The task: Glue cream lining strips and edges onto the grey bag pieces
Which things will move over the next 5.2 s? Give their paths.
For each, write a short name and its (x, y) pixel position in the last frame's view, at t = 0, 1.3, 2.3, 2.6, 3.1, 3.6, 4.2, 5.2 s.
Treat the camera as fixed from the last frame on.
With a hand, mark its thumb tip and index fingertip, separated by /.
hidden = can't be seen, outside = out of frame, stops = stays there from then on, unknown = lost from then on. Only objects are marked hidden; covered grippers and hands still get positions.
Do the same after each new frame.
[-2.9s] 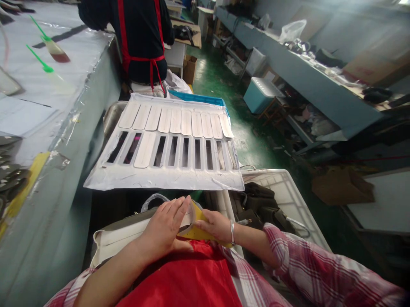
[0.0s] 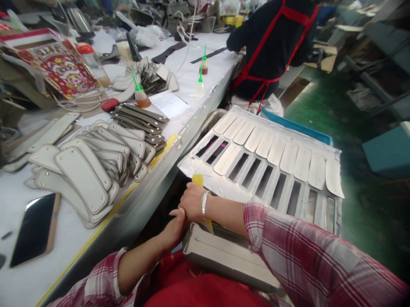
grey bag with cream-lined base: (231, 258) (224, 255) (233, 257) (228, 271) (234, 272) (233, 272) (238, 260) (241, 255)
yellow plastic scraper: (201, 194) (217, 214) (255, 235) outside (221, 304) (176, 286) (179, 269) (187, 271)
right hand: (172, 215)/(185, 213) (185, 208)/(197, 213) (239, 212)/(233, 198) (270, 295)/(268, 301) unknown

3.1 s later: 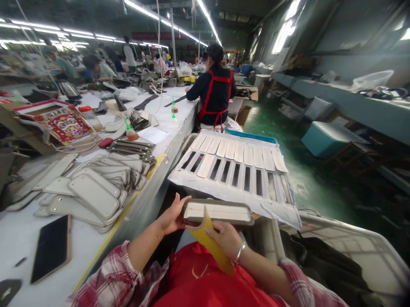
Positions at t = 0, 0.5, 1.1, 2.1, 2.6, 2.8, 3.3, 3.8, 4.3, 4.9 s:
grey bag with cream-lined base: (218, 216) (217, 215) (219, 209) (221, 209) (223, 212) (225, 211) (225, 215) (216, 216) (218, 214) (220, 211)
yellow plastic scraper: (213, 231) (184, 241) (184, 232) (189, 228) (185, 234) (187, 231) (194, 233) (241, 233) (261, 218) (193, 180)
left hand: (178, 194)/(193, 196) (174, 198)/(190, 197) (180, 194)/(192, 195) (191, 193)/(195, 197) (203, 200)/(203, 194) (204, 198)/(203, 192) (200, 191)/(196, 187) (181, 208)/(184, 202) (187, 205)/(189, 200) (185, 207)/(188, 199)

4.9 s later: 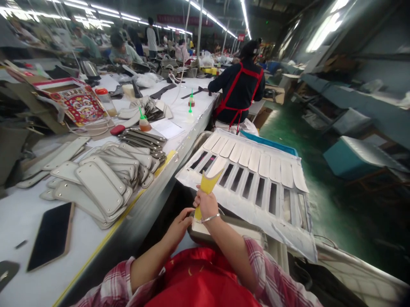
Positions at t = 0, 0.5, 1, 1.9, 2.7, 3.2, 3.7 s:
grey bag with cream-lined base: (231, 232) (230, 233) (215, 232) (225, 235) (222, 235) stops
yellow plastic scraper: (206, 191) (200, 189) (242, 188) (207, 187) (211, 189) (214, 189) (196, 189)
left hand: (192, 218)/(196, 209) (190, 215)/(195, 209) (185, 207)/(194, 208) (196, 211)/(202, 208) (194, 209)/(201, 211) (191, 210)/(199, 208) (191, 209)/(197, 210)
right hand: (197, 190)/(199, 187) (189, 192)/(189, 186) (231, 186)/(230, 186) (202, 185)/(203, 188) unknown

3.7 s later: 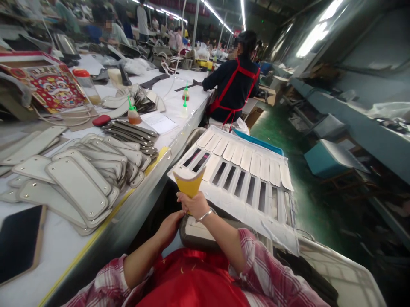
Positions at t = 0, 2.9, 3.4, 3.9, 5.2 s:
grey bag with cream-lined base: (215, 235) (223, 231) stops
yellow plastic scraper: (189, 188) (257, 217) stops
grey oval base panel with studs: hidden hidden (226, 257) (220, 233) (224, 231)
right hand: (178, 192)/(180, 200) (301, 242)/(291, 232) (290, 265)/(273, 269) (263, 240)/(264, 249) (259, 237)/(264, 248)

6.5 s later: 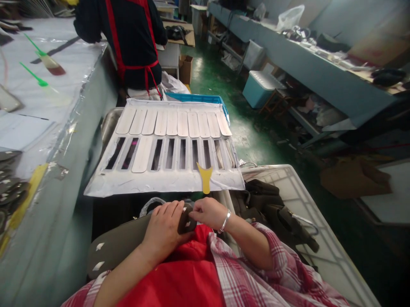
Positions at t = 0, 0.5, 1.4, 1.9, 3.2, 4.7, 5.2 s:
grey bag with cream-lined base: (146, 235) (145, 235) (146, 241) (127, 248) (130, 243) (141, 241) (143, 245)
grey oval base panel with studs: (142, 238) (143, 238) (147, 233) (123, 242) (127, 237) (129, 238) (141, 235)
left hand: (191, 229)/(184, 203) (191, 227)/(185, 204) (192, 245)/(187, 219) (49, 264)/(63, 271) (83, 255)/(73, 259) (77, 255)/(76, 233) (136, 258)/(128, 226)
right hand: (191, 215)/(196, 219) (193, 215)/(196, 219) (190, 212)/(198, 211) (97, 277)/(97, 225) (94, 281)/(92, 234) (157, 246)/(151, 205) (156, 255)/(149, 213)

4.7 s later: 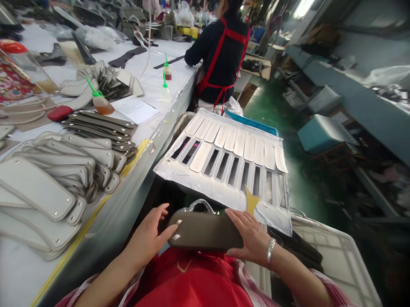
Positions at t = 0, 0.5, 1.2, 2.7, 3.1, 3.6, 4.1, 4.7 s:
grey bag with cream-lined base: (206, 238) (212, 244) (216, 257) (207, 250) (204, 248) (215, 256) (212, 252) (221, 261)
grey oval base panel with studs: (208, 231) (214, 234) (217, 244) (211, 238) (207, 235) (216, 241) (213, 239) (222, 249)
left hand: (174, 224)/(170, 205) (209, 252)/(205, 219) (211, 276)/(207, 233) (200, 233)/(201, 219) (182, 234)/(188, 216) (190, 239)/(191, 214) (214, 232)/(205, 227) (213, 254)/(219, 244)
right hand: (226, 251)/(224, 210) (223, 259)/(222, 217) (226, 264)/(225, 228) (203, 228)/(208, 222) (189, 230)/(196, 221) (239, 244)/(240, 231) (220, 218)/(222, 224) (210, 254)/(212, 231)

